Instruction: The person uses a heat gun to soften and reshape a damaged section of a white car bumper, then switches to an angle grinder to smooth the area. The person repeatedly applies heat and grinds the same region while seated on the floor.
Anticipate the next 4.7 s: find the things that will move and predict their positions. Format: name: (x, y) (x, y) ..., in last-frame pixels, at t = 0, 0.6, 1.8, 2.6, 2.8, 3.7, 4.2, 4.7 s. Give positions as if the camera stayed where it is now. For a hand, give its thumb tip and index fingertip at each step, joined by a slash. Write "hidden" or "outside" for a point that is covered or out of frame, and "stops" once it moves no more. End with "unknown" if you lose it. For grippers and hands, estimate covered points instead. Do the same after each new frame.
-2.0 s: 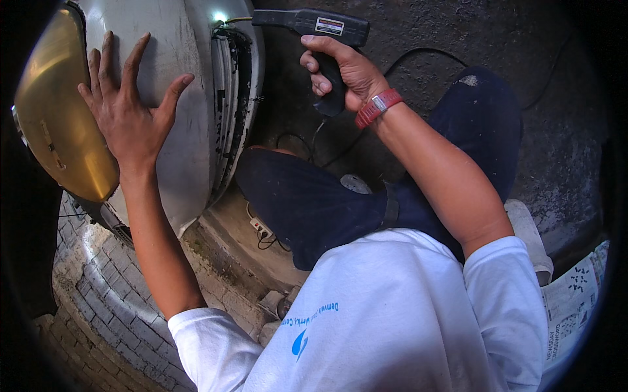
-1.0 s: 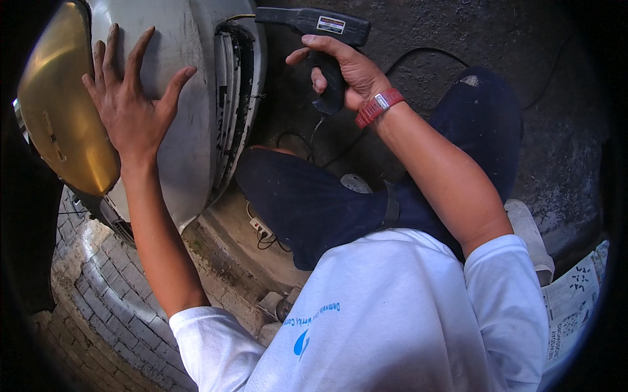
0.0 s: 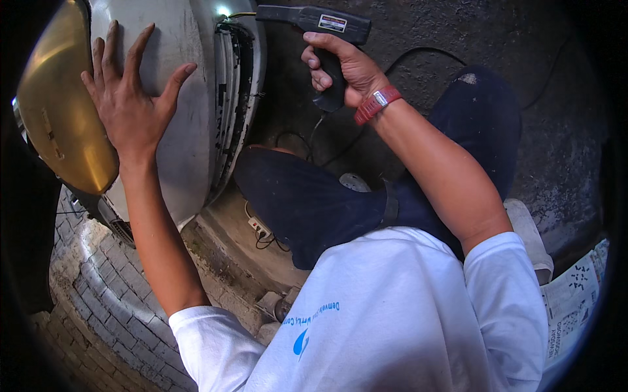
black hot stapler plastic welding gun: (323, 25) (323, 22) (340, 37) (333, 22) (334, 24) (336, 29) (334, 30) (328, 27)
right hand: (309, 35)/(312, 45) (309, 33)/(305, 41) (320, 22)/(314, 26) (326, 25)/(314, 18) (327, 26)/(315, 19) (327, 27)/(314, 19) (324, 29)/(312, 20) (326, 27)/(307, 28)

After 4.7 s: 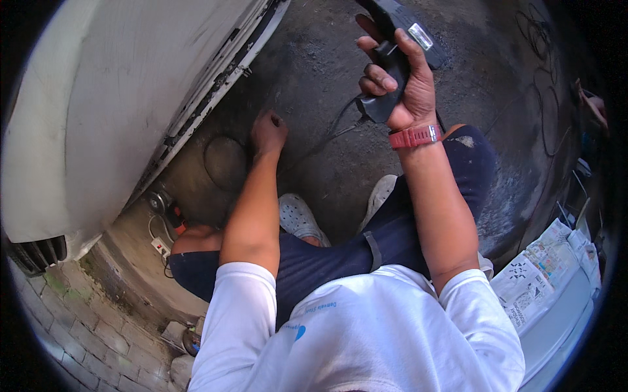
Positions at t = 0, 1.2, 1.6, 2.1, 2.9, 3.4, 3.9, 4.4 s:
black hot stapler plastic welding gun: (402, 37) (384, 30) (385, 30) (432, 93) (420, 112) (421, 114) (423, 109) (419, 108)
left hand: (281, 120)/(275, 116) (268, 105)/(256, 87) (270, 95)/(265, 82) (257, 46)/(254, 34) (267, 35)/(269, 19) (266, 34)/(270, 18) (269, 32)/(269, 16) (285, 25)/(283, 4)
right hand: (410, 37)/(366, 24) (383, 23)/(354, 22) (384, 24)/(356, 23) (424, 115)/(398, 96) (408, 152)/(395, 113) (410, 154)/(396, 110) (417, 151)/(393, 107) (407, 146)/(389, 114)

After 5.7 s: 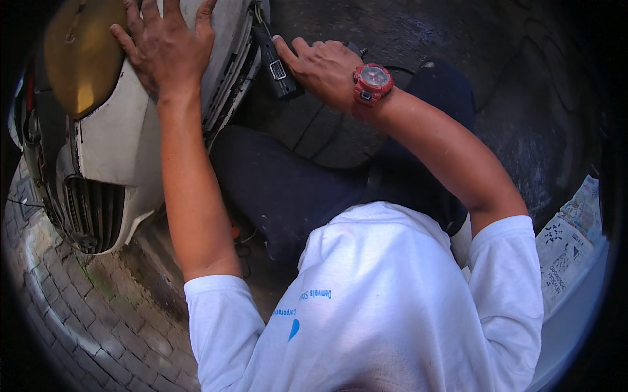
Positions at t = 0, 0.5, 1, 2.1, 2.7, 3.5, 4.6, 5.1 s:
black hot stapler plastic welding gun: (275, 63) (277, 62) (275, 60) (281, 56) (283, 58) (282, 57) (286, 57) (305, 65)
right hand: (309, 64)/(280, 37) (308, 60)/(282, 35) (304, 58)/(288, 33) (309, 49)/(293, 30) (312, 48)/(286, 27) (312, 51)/(294, 32) (315, 50)/(296, 32) (319, 75)/(305, 44)

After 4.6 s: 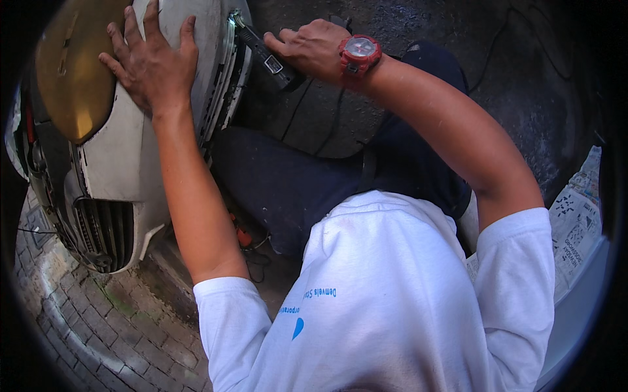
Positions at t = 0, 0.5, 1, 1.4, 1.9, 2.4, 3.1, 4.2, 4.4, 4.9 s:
black hot stapler plastic welding gun: (271, 60) (291, 66) (278, 75) (270, 73) (277, 75) (271, 75) (254, 76) (244, 61) stops
left hand: (195, 15)/outside (188, 22)/(155, 1) (186, 23)/(152, 3) (186, 24)/(153, 3) (178, 25)/(150, 4) (179, 20)/outside (177, 20)/outside (239, 73)/(242, 65) stops
right hand: (298, 49)/(277, 35) (307, 74)/(288, 44) (289, 84)/(277, 54) (283, 80)/(276, 64) (296, 76)/(285, 66) (298, 68)/(284, 59) (280, 72)/(271, 65) (268, 85)/(265, 75) (267, 81)/(260, 69) (269, 82)/(261, 70)

